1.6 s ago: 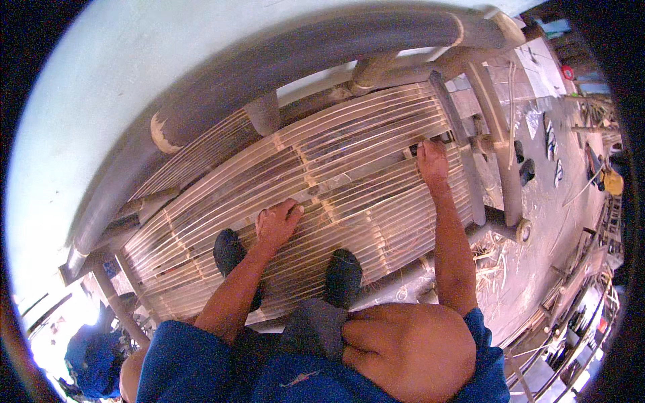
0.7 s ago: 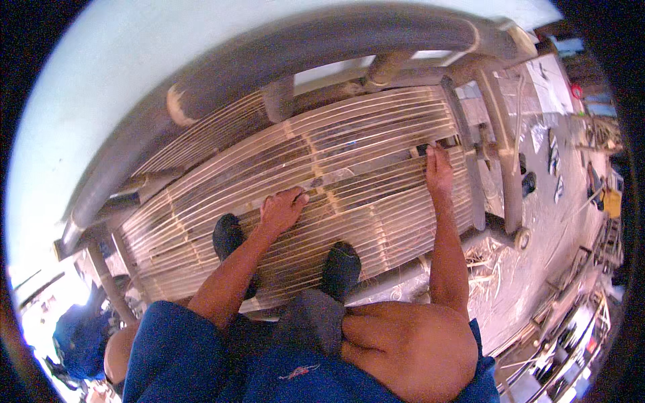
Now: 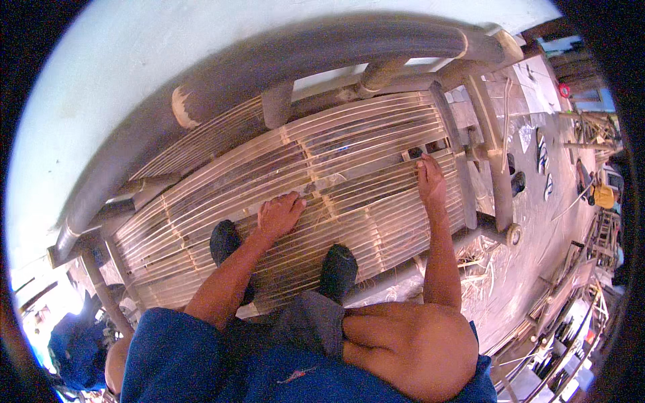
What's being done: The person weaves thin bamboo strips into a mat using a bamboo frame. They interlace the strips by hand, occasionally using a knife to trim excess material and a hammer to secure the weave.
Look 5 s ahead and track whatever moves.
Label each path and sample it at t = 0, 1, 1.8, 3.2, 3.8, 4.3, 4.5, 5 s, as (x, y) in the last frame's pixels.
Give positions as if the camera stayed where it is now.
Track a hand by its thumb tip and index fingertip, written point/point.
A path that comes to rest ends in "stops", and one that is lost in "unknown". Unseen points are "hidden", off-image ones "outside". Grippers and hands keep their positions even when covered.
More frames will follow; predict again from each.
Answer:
long thin bamboo strip: (324, 189) (330, 179) (350, 165) (361, 163) (361, 163) (361, 163) (361, 163) (393, 159)
machete with black handle: hidden hidden hidden hidden hidden outside (499, 101) (492, 272)
left hand: (304, 202)/(296, 197) (266, 207)/(253, 207) (299, 184)/(302, 166) (168, 267)/(157, 266) (180, 231)/(165, 222) (296, 139)/(284, 60) (392, 129)/(389, 103) (395, 164)/(392, 164)
right hand: (422, 163)/(423, 159) (377, 145)/(388, 160) (396, 154)/(404, 145) (276, 203)/(275, 188) (217, 240)/(218, 213) (358, 77)/(333, 67) (458, 167)/(446, 146) (459, 294)/(469, 292)

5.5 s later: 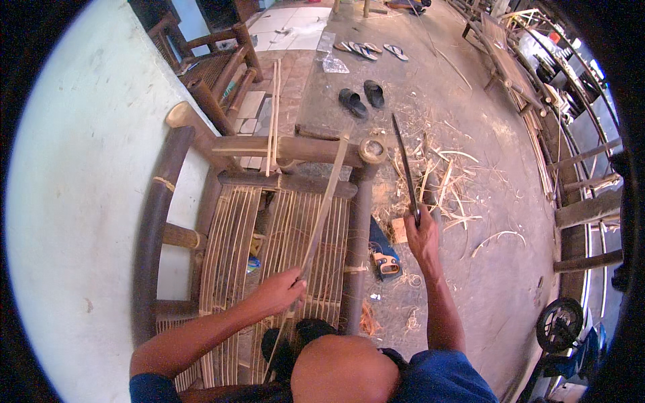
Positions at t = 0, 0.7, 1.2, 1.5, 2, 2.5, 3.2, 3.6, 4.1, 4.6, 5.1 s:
long thin bamboo strip: (300, 282) (276, 219) (295, 214) (261, 235) (260, 220) (227, 204) (263, 235) stops
machete with black handle: (407, 176) (392, 146) (405, 182) (402, 182) (399, 150) (397, 177) (398, 129) (374, 133) (379, 131) (392, 141) (393, 129)
left hand: (305, 283)/(298, 286) (294, 201)/(292, 205) (327, 182)/(319, 182) (291, 208)/(283, 205) (295, 200)/(285, 200) (276, 177)/(275, 171) (280, 228)/(276, 222) (288, 221)/(279, 218) (285, 221)/(277, 221) (282, 223)/(274, 224) (277, 230)/(269, 220)
right hand: (409, 216)/(413, 214) (397, 188)/(400, 193) (399, 207)/(398, 216) (398, 213)/(397, 223) (402, 187)/(408, 194) (392, 208)/(392, 219) (403, 167)/(410, 172) (387, 161)/(397, 162) (390, 158)/(401, 160) (391, 159)/(403, 161) (398, 164)/(406, 169)

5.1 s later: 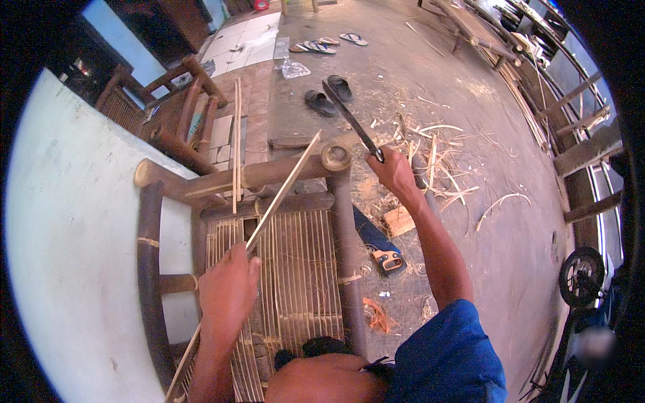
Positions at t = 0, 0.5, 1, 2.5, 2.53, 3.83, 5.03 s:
long thin bamboo strip: (234, 270) (258, 277) (244, 271) (249, 274) (249, 276) (273, 277) (273, 278)
machete with black handle: (355, 123) (354, 129) (350, 76) (349, 131) (349, 131) (336, 132) (374, 157)
left hand: (251, 263)/(241, 254) (268, 270)/(264, 254) (254, 261)/(252, 255) (263, 257)/(254, 254) (266, 257)/(256, 254) (282, 271)/(276, 271) (284, 266)/(280, 266)
right hand: (368, 159)/(379, 161) (369, 164)/(379, 165) (368, 131)/(379, 135) (368, 164)/(381, 165) (368, 162)/(381, 163) (362, 153)/(374, 150) (388, 186)/(399, 188)

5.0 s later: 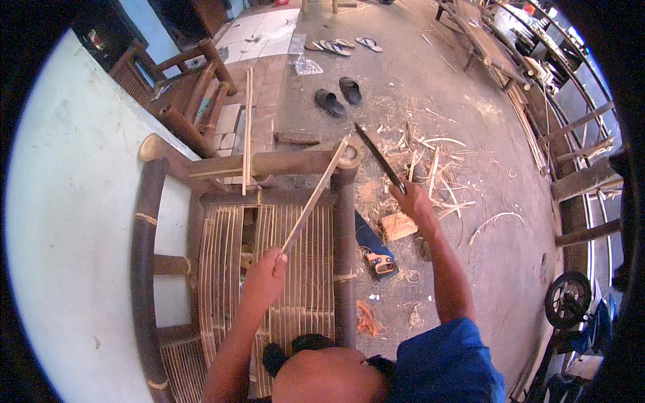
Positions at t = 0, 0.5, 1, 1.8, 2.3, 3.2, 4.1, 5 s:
long thin bamboo strip: (272, 268) (171, 223) (182, 302) (243, 344) (257, 345) outside (270, 395) (271, 395)
machete with black handle: (381, 160) (325, 260) (302, 251) (291, 265) stops
left hand: (284, 257)/(280, 257) (191, 191)/(196, 203) (187, 275)/(191, 287) outside outside outside outside outside
right hand: (391, 190)/(402, 194) (354, 279)/(361, 265) (321, 271)/(321, 248) (242, 280)/(249, 277) (253, 267)/(260, 264) (262, 330)/(254, 315) (271, 321)/(261, 310) (272, 320)/(264, 309)

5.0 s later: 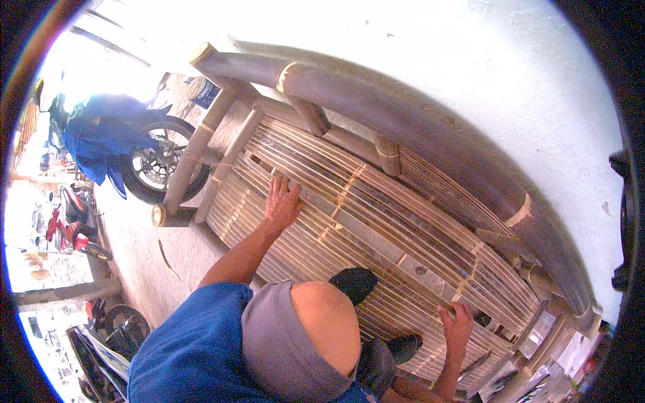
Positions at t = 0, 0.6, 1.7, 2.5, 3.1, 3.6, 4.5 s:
long thin bamboo strip: (358, 242) (365, 240) (427, 280) (439, 288) (433, 286) (434, 287) (448, 295)
left hand: (302, 201)/(297, 187) (294, 202)/(291, 184) (356, 203)/(360, 197) (424, 287)/(423, 275) (423, 284)/(420, 275) (424, 286)/(422, 275) (423, 280)/(414, 271)
right hand: (440, 311)/(452, 305) (457, 306)/(468, 301) (485, 336)/(492, 332) (495, 334)/(501, 331) (494, 329)/(497, 329) (496, 330)/(499, 331) (489, 321)/(493, 322)

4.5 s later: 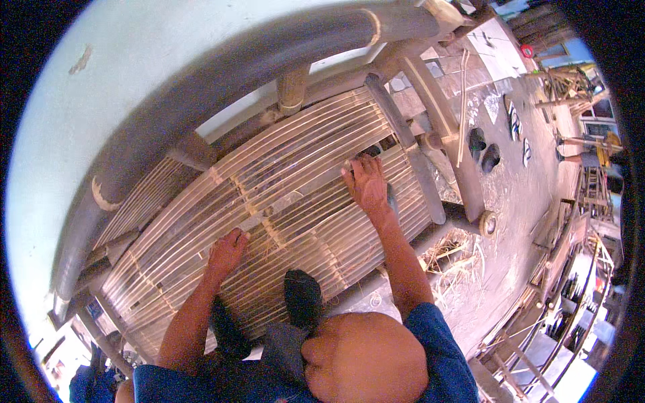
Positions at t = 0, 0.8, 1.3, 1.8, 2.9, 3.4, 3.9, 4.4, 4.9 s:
left hand: (247, 236)/(241, 237) (252, 245)/(245, 230) (349, 193)/(342, 169) (351, 168)/(345, 169) (350, 168)/(343, 176) (352, 158)/(355, 167) (354, 177)/(346, 179) (352, 172)/(347, 178) (355, 186)/(358, 178)
right hand: (348, 168)/(353, 162) (368, 150)/(373, 151) (361, 200)/(367, 201) (381, 111)/(378, 133) (345, 174)/(352, 182) (346, 169)/(351, 181) (385, 159)/(386, 157) (381, 165)/(386, 169) (391, 169)/(394, 181)

